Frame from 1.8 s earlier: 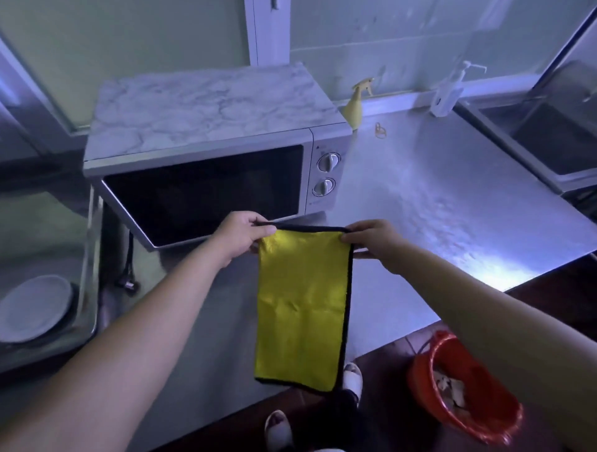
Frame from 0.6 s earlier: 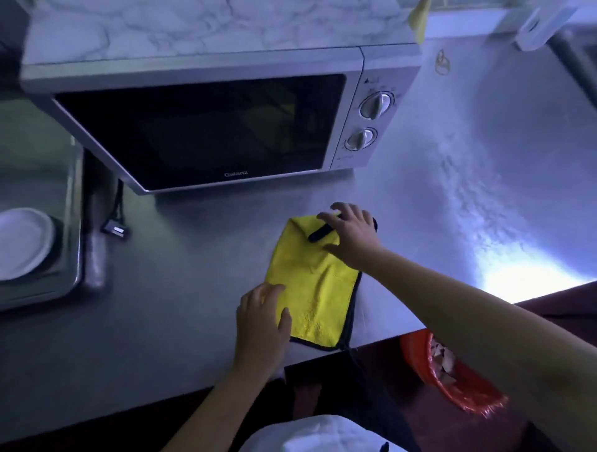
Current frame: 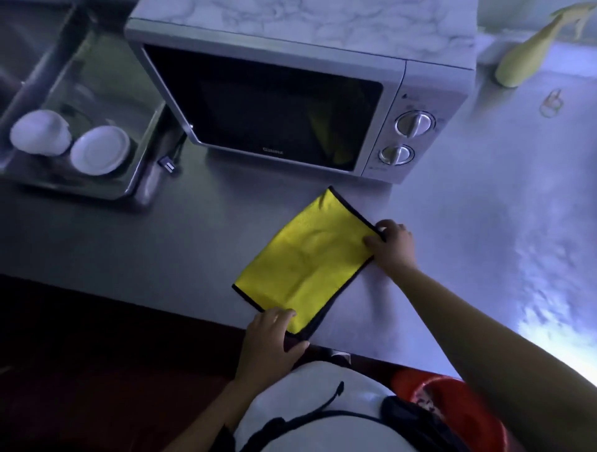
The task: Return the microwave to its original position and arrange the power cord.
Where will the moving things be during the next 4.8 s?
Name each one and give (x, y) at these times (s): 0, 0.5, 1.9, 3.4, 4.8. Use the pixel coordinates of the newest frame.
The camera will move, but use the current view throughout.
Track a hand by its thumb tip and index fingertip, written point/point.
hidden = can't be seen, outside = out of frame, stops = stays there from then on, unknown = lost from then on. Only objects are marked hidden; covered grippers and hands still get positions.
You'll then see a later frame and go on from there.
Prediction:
yellow cloth with black trim: (308, 261) (314, 258) (329, 299) (368, 284) (338, 237)
left hand: (307, 340)/(294, 313) (301, 342)/(307, 331) (274, 322)/(256, 328) (300, 284)/(309, 256) (334, 261)/(350, 199)
right hand: (368, 240)/(373, 231) (382, 231)/(389, 232) (381, 282)/(397, 266) (436, 293)/(427, 270) (325, 243)/(349, 207)

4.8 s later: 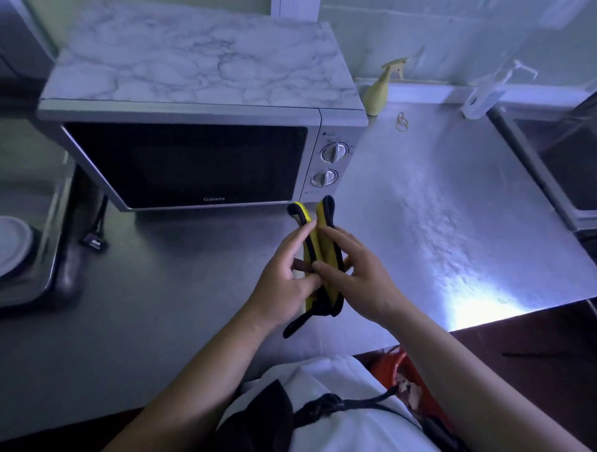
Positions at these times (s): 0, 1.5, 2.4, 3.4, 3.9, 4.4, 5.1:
yellow cloth with black trim: (315, 253) (417, 254) (442, 169) (447, 118) (439, 127) stops
left hand: (320, 274)/(317, 219) (401, 250)/(392, 225) (429, 160)/(431, 146) (415, 148)/(398, 135) (399, 161)/(383, 143) (385, 191)/(364, 172) (348, 221)/(348, 195)
right hand: (312, 260)/(317, 226) (452, 252)/(450, 226) (464, 168)/(464, 149) (443, 115)/(450, 103) (423, 127)/(421, 122) (413, 135)/(405, 135) (399, 109)/(397, 107)

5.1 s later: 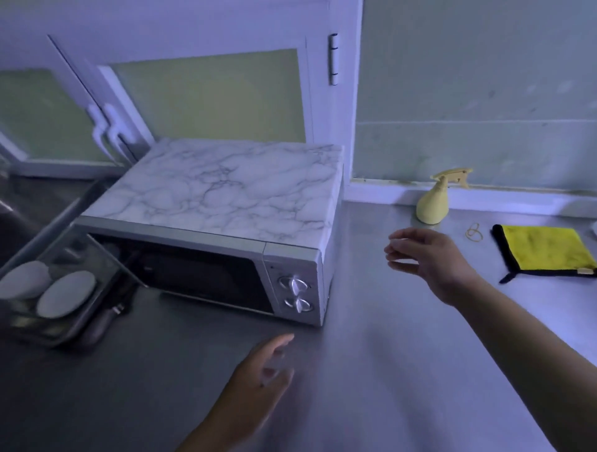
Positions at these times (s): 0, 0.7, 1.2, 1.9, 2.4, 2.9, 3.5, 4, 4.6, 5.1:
black power cord with plug: (123, 300) (123, 300) (149, 264) (153, 224) (164, 112) outside (323, 72) (400, 121) (380, 147) (412, 224)
left hand: (288, 372)/(293, 340) (112, 322)/(118, 309) (129, 284)/(141, 276) (143, 225)/(151, 215) (143, 129)/(155, 118) (60, 11)/outside (173, 154)/(178, 150) (275, 140)/(277, 138) (321, 68)/(325, 79) (383, 199)/(388, 199)
right hand: (393, 244)/(391, 240) (183, 184)/(177, 183) (205, 186)/(209, 184) (186, 186)/(211, 182) (180, 181)/(214, 181) (172, 167)/(207, 174) (265, 23)/(237, 41) (362, 119)/(328, 116) (401, 190)/(381, 185) (368, 266)/(371, 280)

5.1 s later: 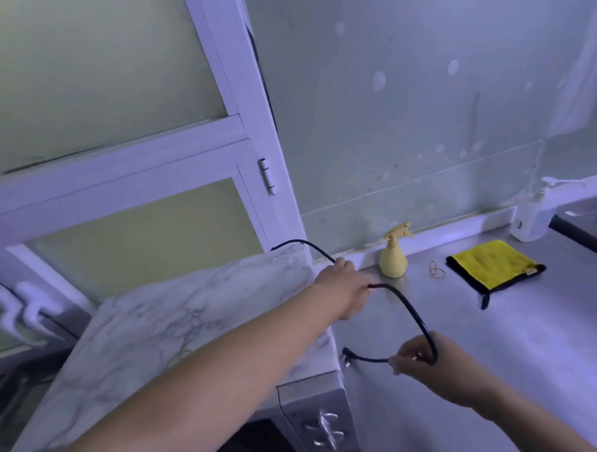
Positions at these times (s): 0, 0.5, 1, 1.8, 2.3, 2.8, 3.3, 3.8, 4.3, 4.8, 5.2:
silver microwave with marble-pattern top: (201, 354) (201, 354) (201, 354) (198, 360) (192, 362) stops
black power cord with plug: (396, 294) (387, 353) (343, 274) (343, 274) (343, 274) (376, 379) outside outside (451, 424) (444, 414) (428, 418)
left hand: (366, 285)/(367, 281) (339, 340)/(369, 320) (54, 424)/(28, 416) (63, 414)/(39, 429) (62, 402)/(41, 413) outside outside outside (419, 434)/(417, 422) (412, 408)/(423, 401) (405, 395)/(415, 392)
right hand: (390, 364)/(402, 380) (396, 388)/(398, 429) (324, 353)/(324, 365) (318, 315)/(314, 335) (308, 315)/(306, 323) (378, 451)/(382, 442) outside outside outside outside outside

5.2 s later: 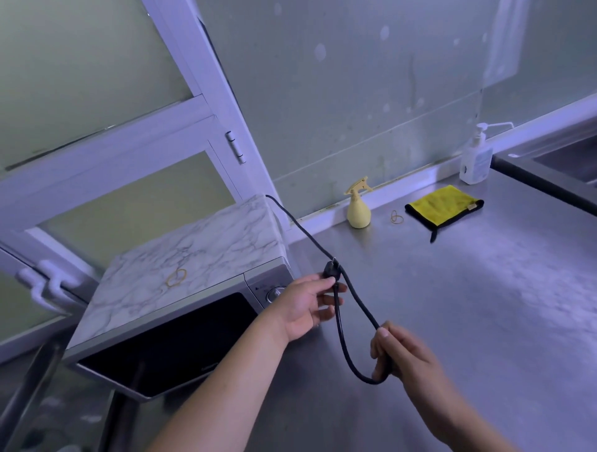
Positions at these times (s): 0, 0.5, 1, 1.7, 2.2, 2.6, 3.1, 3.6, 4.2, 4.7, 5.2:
black power cord with plug: (359, 303) (364, 302) (335, 285) (314, 225) (296, 225) (304, 227) (310, 226) (311, 229) (307, 229) (312, 223) (316, 225)
yellow rubber bands: (176, 277) (176, 277) (176, 277) (176, 277) (176, 277) (178, 275) (181, 274) (183, 250) hidden hidden hidden
left hand: (335, 283)/(342, 280) (342, 279)/(350, 280) (342, 275)/(341, 269) (311, 241)/(312, 224) (287, 265)/(295, 233) (179, 270)/(175, 265) (177, 273)/(176, 274) (191, 254)/(189, 251) (273, 230)/(261, 226) (304, 212)/(305, 221) (325, 215)/(327, 217)
right hand: (378, 331)/(380, 360) (385, 327)/(388, 357) (373, 293)/(369, 293) (283, 192)/(289, 225) (275, 234)/(279, 235) (285, 241)/(285, 239) (290, 239)/(287, 235) (291, 241)/(289, 236) (292, 234)/(289, 228) (300, 232)/(296, 225) (317, 228)/(318, 230)

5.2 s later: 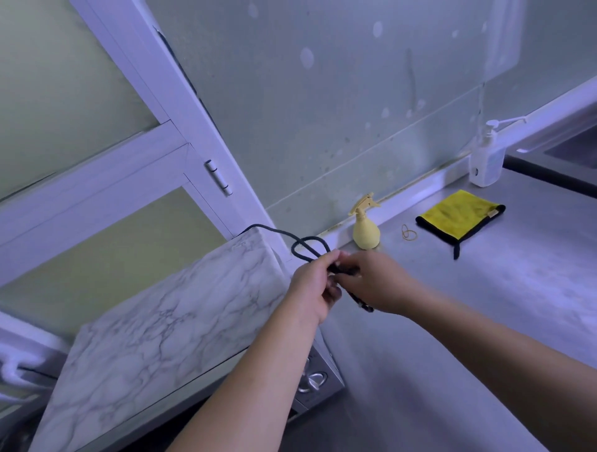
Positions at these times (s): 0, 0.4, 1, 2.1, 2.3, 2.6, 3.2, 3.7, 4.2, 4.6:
black power cord with plug: (330, 267) (325, 265) (327, 272) (338, 277) (336, 291) (316, 296) (317, 300) (319, 300) (315, 306) (310, 298)
yellow rubber bands: hidden hidden (342, 287) (380, 292) (380, 282) (351, 265) (351, 293) (337, 276) (348, 287) (359, 298)
left hand: (341, 256)/(346, 258) (337, 254)/(349, 261) (334, 258)/(339, 268) (338, 263)/(343, 270) (343, 275)/(346, 282) (326, 279)/(332, 290) (324, 284)/(327, 288) (326, 284)/(330, 289) (320, 288)/(328, 295) (332, 311)/(334, 286)
right hand: (336, 277)/(340, 282) (332, 297)/(317, 275) (341, 310)/(356, 318) (399, 282)/(432, 303) (404, 261)/(426, 280) (372, 247)/(382, 241) (367, 283)/(358, 273) (355, 253)/(344, 237) (354, 290)/(353, 286) (350, 308)/(326, 321)

